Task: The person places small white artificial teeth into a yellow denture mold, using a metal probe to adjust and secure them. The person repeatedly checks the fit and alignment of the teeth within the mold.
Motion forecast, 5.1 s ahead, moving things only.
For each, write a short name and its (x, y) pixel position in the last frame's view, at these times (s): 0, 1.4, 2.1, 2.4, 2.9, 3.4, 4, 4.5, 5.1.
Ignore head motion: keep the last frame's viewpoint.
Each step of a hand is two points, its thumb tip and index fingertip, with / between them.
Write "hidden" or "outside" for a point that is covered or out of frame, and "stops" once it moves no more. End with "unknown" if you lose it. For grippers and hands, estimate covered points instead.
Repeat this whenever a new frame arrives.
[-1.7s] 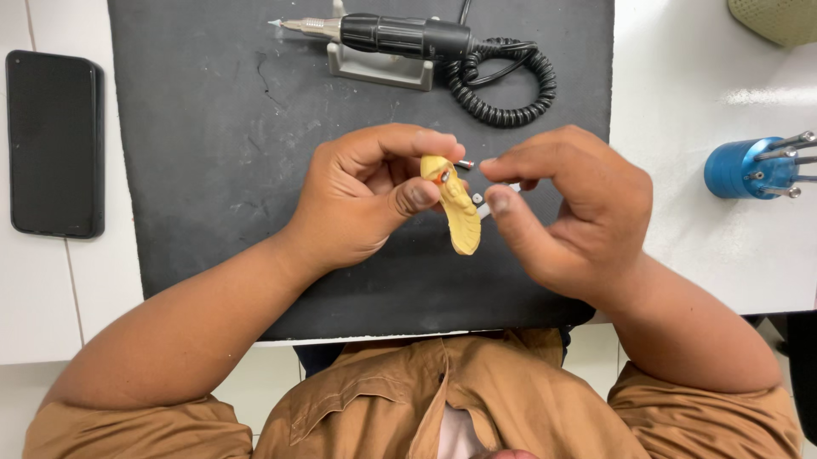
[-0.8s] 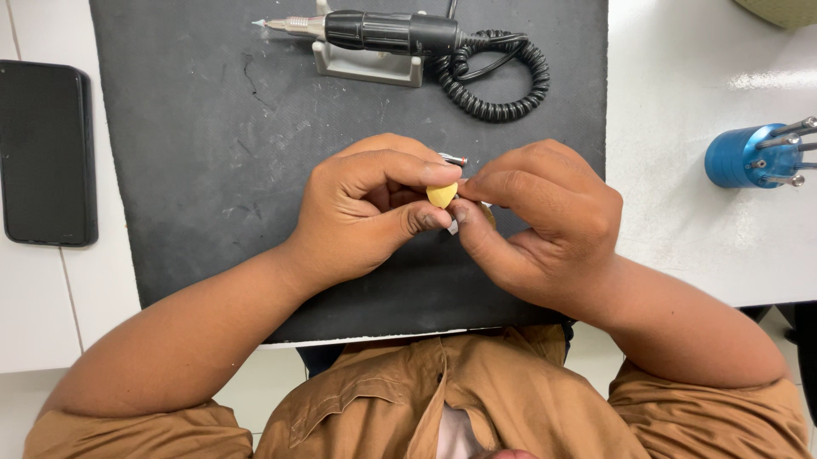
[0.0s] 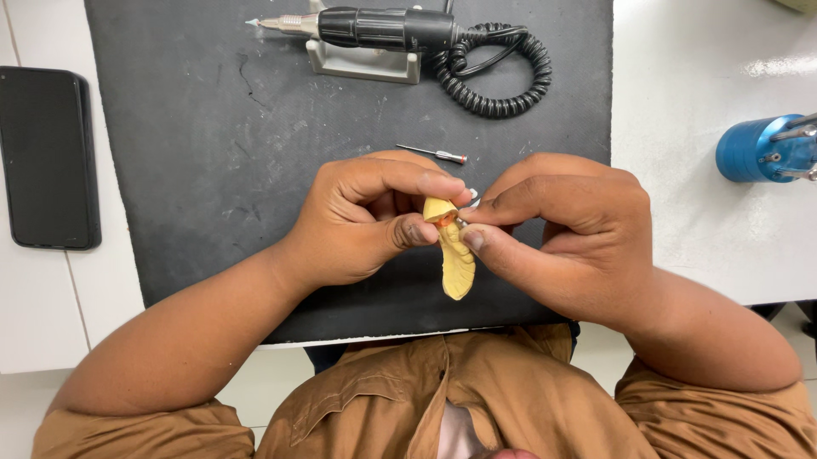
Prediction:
yellow dental arch mold: (453, 247) (457, 219) (453, 223) (451, 221) (458, 225) (460, 230) (457, 246) (449, 245) (449, 254)
left hand: (429, 233)/(450, 197) (452, 225)/(462, 186) (435, 228)/(440, 189) (442, 231)/(449, 190) (453, 235)/(460, 193) (453, 234)/(461, 193) (440, 229)/(456, 190) (433, 219)/(456, 174) (440, 227)/(464, 185)
right hand: (474, 234)/(474, 221) (467, 212)/(475, 205) (473, 218)/(467, 201) (466, 223)/(470, 205) (471, 217)/(484, 206) (471, 226)/(475, 213) (479, 227)/(479, 211) (472, 236)/(471, 212) (466, 235)/(463, 214)

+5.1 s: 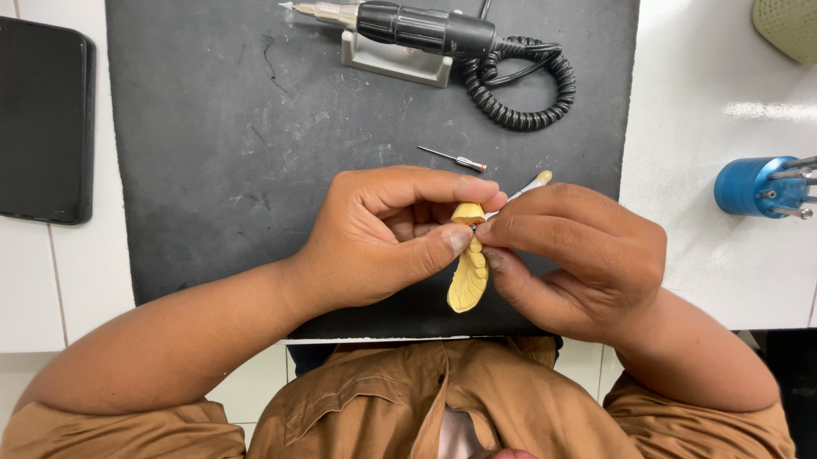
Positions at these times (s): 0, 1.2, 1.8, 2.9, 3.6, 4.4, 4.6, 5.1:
yellow dental arch mold: (470, 260) (506, 234) (494, 238) (501, 242) (494, 250) (491, 235) (493, 233) (505, 251)
left hand: (462, 233)/(490, 193) (462, 231)/(469, 223) (460, 239)/(461, 231) (468, 240)/(461, 241) (470, 259)/(486, 224) (470, 242)/(479, 211) (469, 235)/(481, 206) (484, 268)/(497, 224)
right hand: (487, 243)/(490, 222) (520, 234)/(521, 225) (501, 245)/(500, 242) (509, 236)/(516, 239) (511, 264)/(517, 263) (503, 242)/(510, 242) (511, 238)/(513, 232) (528, 253)/(524, 243)

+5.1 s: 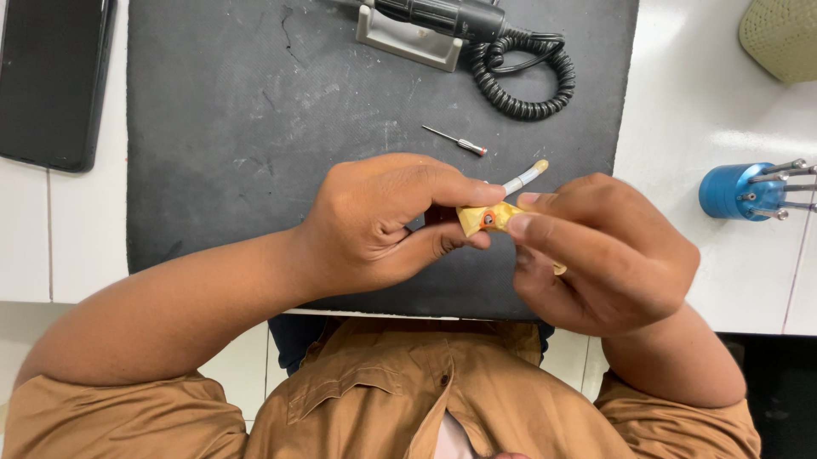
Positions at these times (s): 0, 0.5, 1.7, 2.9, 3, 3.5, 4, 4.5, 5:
yellow dental arch mold: (503, 218) (469, 213) (476, 144) (494, 204) (503, 229) (492, 271) (470, 261) (450, 268) (444, 263)
small metal screwdriver probe with red ring: (457, 142) (457, 142) hidden (629, 138) (641, 181) (606, 261) (593, 269) (556, 284) (514, 310)
left hand: (481, 236)/(497, 188) (478, 237)/(481, 193) (447, 156)/(437, 100) (458, 210)/(466, 167) (467, 234)/(480, 194) (477, 255)/(501, 234) (473, 223)/(517, 217) (466, 231)/(503, 229) (450, 238)/(493, 230)
right hand: (524, 225)/(522, 207) (517, 224)/(493, 200) (476, 158)/(478, 139) (641, 151)/(648, 149) (678, 192)/(689, 172) (641, 268)/(709, 238) (611, 296)/(680, 273) (599, 277)/(620, 255) (552, 317)/(569, 298)

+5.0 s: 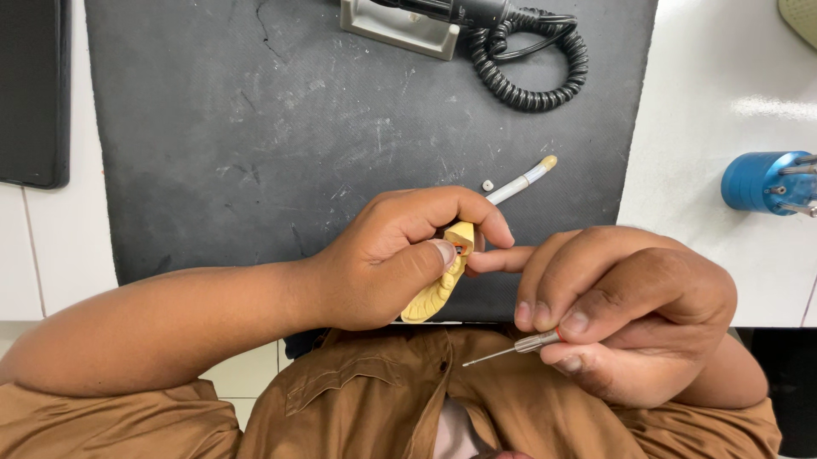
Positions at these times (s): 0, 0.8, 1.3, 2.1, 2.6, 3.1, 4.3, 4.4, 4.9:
yellow dental arch mold: (443, 278) (440, 279) (446, 272) (467, 271) (469, 274) (471, 276) (488, 230) (492, 235) (484, 219)
small metal screwdriver probe with red ring: (517, 347) (491, 349) (494, 329) (545, 269) (530, 273) (525, 274) (527, 242) (525, 254) (516, 225)
left hand: (449, 251)/(496, 242) (445, 248)/(489, 246) (456, 238)/(503, 210) (461, 233)/(526, 204) (465, 238)/(524, 209) (469, 240)/(526, 212) (475, 222)/(508, 187) (481, 225)/(514, 191) (466, 206)/(491, 178)
right hand: (558, 347)/(578, 330) (517, 357)/(536, 344) (524, 339)/(542, 323) (558, 292)/(606, 279) (535, 304)/(585, 294) (532, 306)/(575, 295) (532, 255)/(563, 247) (527, 259)/(562, 256) (525, 237)/(543, 221)

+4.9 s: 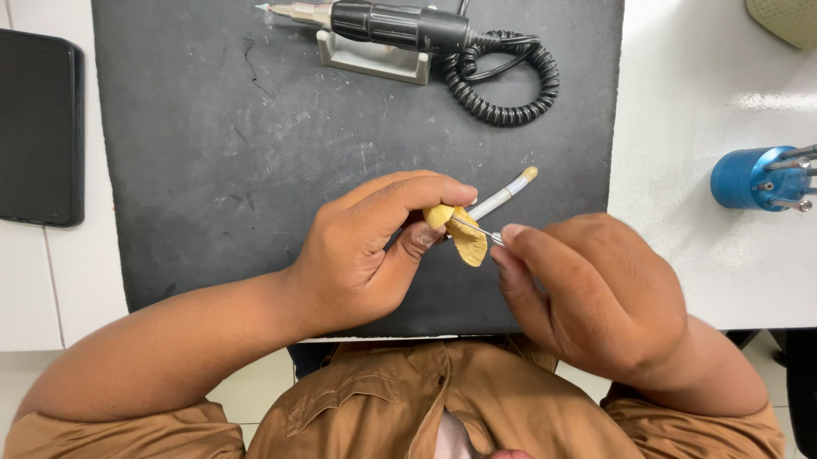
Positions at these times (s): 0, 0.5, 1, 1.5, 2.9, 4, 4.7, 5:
yellow dental arch mold: (461, 232) (468, 252) (460, 283) (430, 310) (435, 237) (428, 240) (421, 234) (421, 234)
small metal screwdriver probe with red ring: (492, 236) (486, 276) (469, 305) (486, 318) (474, 297) (460, 308) (456, 303) (454, 302)
left hand: (443, 220)/(464, 193) (450, 246)/(468, 225) (444, 257)/(487, 230) (451, 276)/(505, 227) (439, 281)/(454, 247) (436, 291)/(463, 243) (434, 287)/(449, 244) (436, 286)/(452, 240)
right hand: (503, 248)/(515, 230) (480, 298)/(504, 293) (504, 273)/(518, 252) (468, 296)/(463, 266) (451, 307)/(466, 272) (444, 303)/(453, 271) (451, 294)/(455, 266) (452, 291)/(452, 262)

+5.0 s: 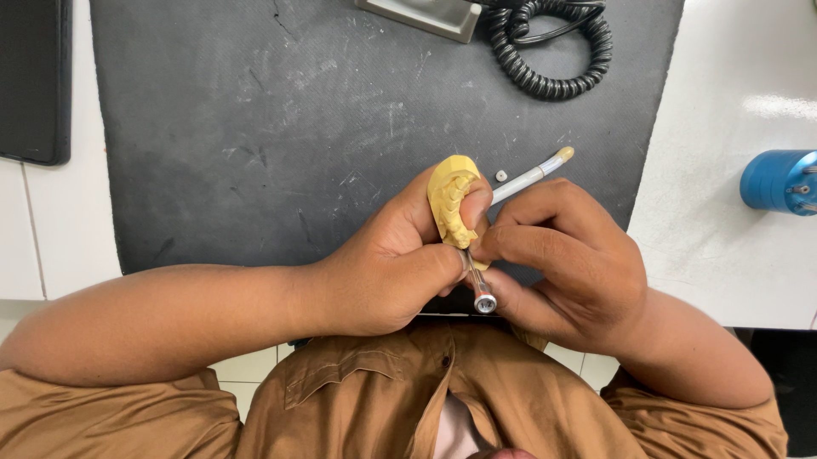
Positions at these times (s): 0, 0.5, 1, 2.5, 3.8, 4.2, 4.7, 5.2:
yellow dental arch mold: (451, 208) (452, 212) (454, 216) (441, 157) (435, 102) (430, 99) (434, 94) (401, 59)
left hand: (458, 264)/(482, 218) (458, 269)/(484, 224) (459, 263)/(486, 220) (469, 190)/(473, 192) (457, 152)/(455, 163) (457, 154)/(468, 151) (456, 135)/(467, 133) (448, 118)/(440, 88)
right hand: (478, 271)/(484, 241) (472, 278)/(487, 250) (483, 285)/(505, 243) (542, 259)/(545, 256) (444, 225)/(467, 202) (436, 225)/(486, 201) (457, 197)/(477, 191) (457, 149)/(465, 143)

